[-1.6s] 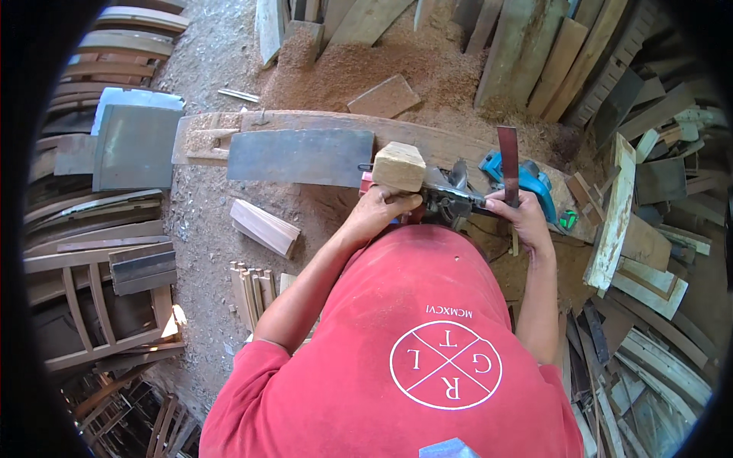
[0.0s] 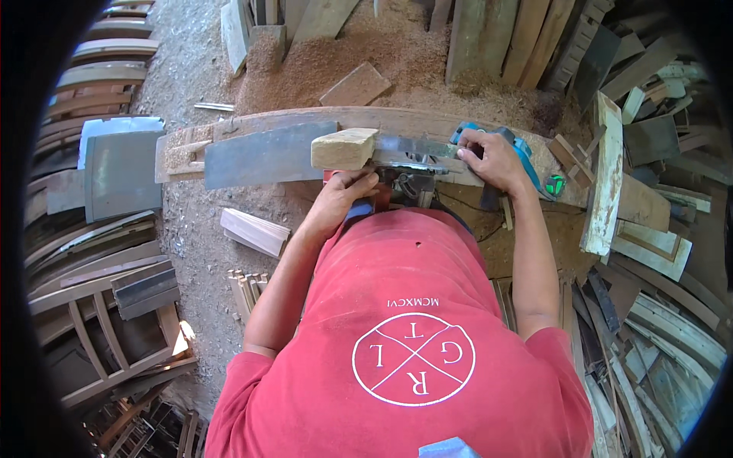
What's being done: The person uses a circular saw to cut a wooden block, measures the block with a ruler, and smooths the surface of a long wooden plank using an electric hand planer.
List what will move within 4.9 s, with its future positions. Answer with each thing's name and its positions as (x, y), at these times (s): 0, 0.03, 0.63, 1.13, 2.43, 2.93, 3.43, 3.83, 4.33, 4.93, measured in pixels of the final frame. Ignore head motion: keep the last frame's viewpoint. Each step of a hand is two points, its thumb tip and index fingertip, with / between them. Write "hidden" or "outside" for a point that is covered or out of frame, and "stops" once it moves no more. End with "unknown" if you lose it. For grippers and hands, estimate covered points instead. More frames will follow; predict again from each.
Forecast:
red circular saw with wooden guide block: (389, 183) (390, 183) (394, 187) (399, 183) (396, 171) (406, 177) (411, 182) (413, 179) (387, 177) (396, 166)
metal try square ruler: (441, 150) (442, 150) (433, 157) (429, 157) (444, 151) (476, 144) (473, 144) (473, 141) (456, 138) (458, 124)
left hand: (372, 175)/(378, 174) (372, 176)/(378, 173) (363, 193)/(363, 184) (360, 193)/(351, 182) (353, 190)/(342, 170) (362, 201)/(353, 186) (362, 206)/(360, 193) (375, 191)/(366, 180) (400, 187)/(383, 176) (402, 179)/(385, 172)
right hand: (462, 154)/(466, 150) (462, 154)/(465, 149) (460, 160)/(464, 158) (460, 155)/(465, 153) (455, 184)/(463, 180) (460, 183)/(461, 181) (460, 183)/(464, 180) (463, 181)/(466, 177) (457, 177)/(461, 179) (458, 166)/(459, 169)

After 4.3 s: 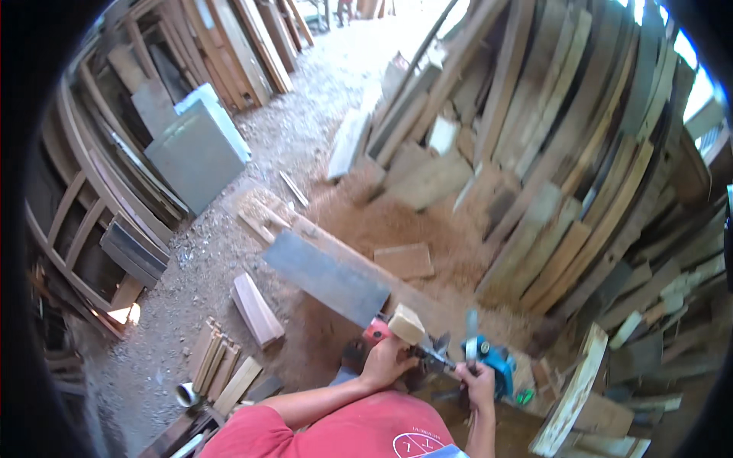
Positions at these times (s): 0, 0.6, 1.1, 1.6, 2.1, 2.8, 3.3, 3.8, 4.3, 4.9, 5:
red circular saw with wooden guide block: (410, 347) (420, 341) (397, 339) (384, 338) (398, 338) (402, 339) (409, 337) (419, 387) (404, 426) (435, 438) (438, 444)
metal try square ruler: (471, 341) (477, 330) (527, 344) (577, 410) (568, 410) stops
left hand: (417, 359)/(409, 346) (419, 353)/(411, 343) (406, 337)/(401, 332) (389, 334)/(387, 324) (406, 336)/(399, 327) (396, 344)/(397, 327) (376, 335)/(392, 308) (380, 400)/(395, 374) (380, 434)/(377, 415) (407, 437)/(404, 421) (413, 442)/(416, 423)
right hand: (458, 367)/(459, 370) (461, 360)/(461, 363) (513, 363)/(507, 370) (570, 415)/(574, 417) (479, 364)/(479, 358) (416, 373)/(427, 368) (419, 367)/(437, 357) (441, 401)/(461, 400) (404, 446)/(430, 446) (438, 447)/(442, 448) (442, 452)/(446, 454)

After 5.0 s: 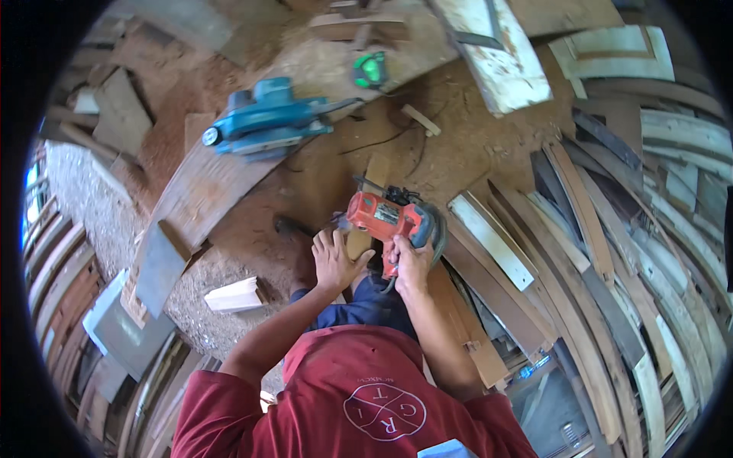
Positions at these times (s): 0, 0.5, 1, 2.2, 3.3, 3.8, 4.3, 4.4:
red circular saw with wooden guide block: (392, 221) (413, 222) (415, 197) (413, 194) (352, 205) stops
blue electric hand planer: (268, 123) (268, 123) (268, 123) (268, 123) (268, 123) (263, 123) (290, 122) (300, 112)
left hand: (367, 252)/(341, 235) (367, 247)/(343, 205) (299, 245)/(287, 221) (485, 92)/(479, 53) (392, 238)/(419, 185) (149, 254)/(139, 251) (157, 258)/(147, 251) (157, 259)/(148, 251)
right hand: (396, 234)/(406, 228) (411, 235)/(421, 232) (415, 202)/(423, 199) (413, 205)/(420, 207) (378, 205)/(390, 187) (260, 121)/(263, 93) (283, 111)/(304, 104) (293, 104)/(316, 98)

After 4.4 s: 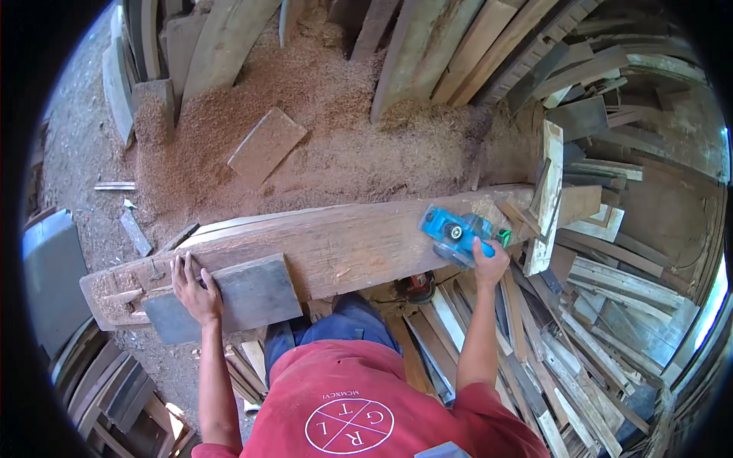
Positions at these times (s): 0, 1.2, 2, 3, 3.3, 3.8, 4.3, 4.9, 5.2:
blue electric hand planer: (458, 235) (466, 249) (472, 234) stops
grey-faced wooden plank: (226, 299) hidden (317, 313) (221, 319) (220, 335) (221, 318) (219, 318) (216, 302) (216, 298)
small T-shaped wooden jig: hidden hidden (426, 137) (327, 258) (312, 272) (308, 283) (314, 283) stops
left hand: (202, 270)/(187, 252) (449, 182)/(452, 179) (398, 130)/(406, 134) (229, 304)/(240, 289) (224, 316)/(237, 296) (225, 309)/(239, 290) (234, 307)/(247, 290) (233, 299)/(244, 283) (226, 300)/(241, 285)
right hand: (474, 238)/(483, 241) (479, 266)/(478, 243) (485, 249)/(501, 233) (355, 264)/(351, 249) (337, 269)/(330, 258) (322, 272)/(315, 262) (325, 274)/(318, 262) (329, 271)/(325, 258) (323, 272)/(319, 259)

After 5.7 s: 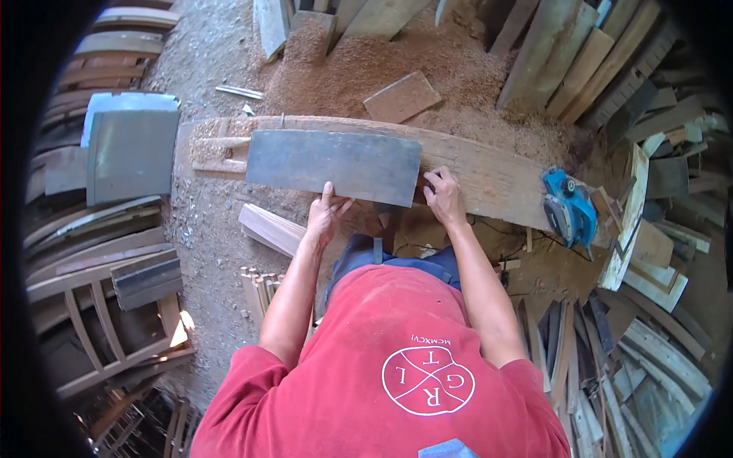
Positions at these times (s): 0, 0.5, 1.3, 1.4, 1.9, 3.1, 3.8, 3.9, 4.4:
red circular saw with wooden guide block: hidden (532, 273) (487, 274) (489, 275) (495, 309) (459, 207) (446, 205) (445, 205) (432, 200)
left hand: (326, 182)/(343, 189) (352, 200)/(358, 161) (291, 183)/(297, 139) (292, 182)/(297, 139) (319, 214)/(314, 180) (408, 221)/(372, 217) (406, 218)/(366, 214) (405, 217)/(367, 215) (393, 219)/(359, 216)
right hand: (426, 189)/(426, 176) (464, 236)/(474, 222) (481, 283)/(478, 283) (482, 284)/(479, 284) (496, 317)/(497, 315) (481, 215)/(480, 200) (463, 213)/(465, 198) (463, 212)/(466, 199) (451, 211)/(453, 198)

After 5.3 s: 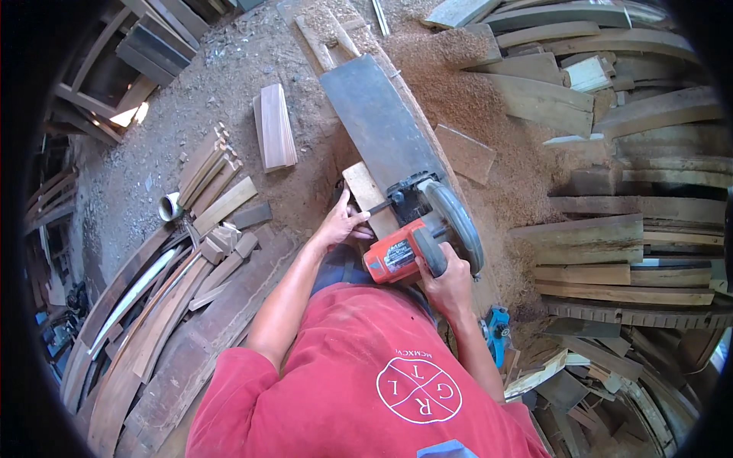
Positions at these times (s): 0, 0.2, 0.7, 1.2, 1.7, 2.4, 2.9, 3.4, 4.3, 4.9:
red circular saw with wooden guide block: (415, 237) (415, 236) (414, 231) (407, 227) (394, 215) (390, 206) (387, 203) (391, 199) (391, 189) (388, 182)
left hand: (368, 214)/(344, 187) (367, 213)/(343, 186) (365, 208)/(341, 184) (359, 205)/(334, 180) (334, 199)/(313, 174) (337, 187)/(345, 187) (329, 185)/(330, 177) (334, 185)/(329, 183) (337, 176)/(329, 174) (333, 169)/(327, 169)
right hand: (419, 258)/(431, 255) (419, 258)/(431, 255) (415, 254)/(428, 249) (410, 252)/(421, 246) (400, 255)/(405, 244) (398, 239)/(404, 217) (380, 240)/(397, 230) (391, 231)/(400, 219) (390, 213)/(400, 204) (377, 205)/(396, 197)

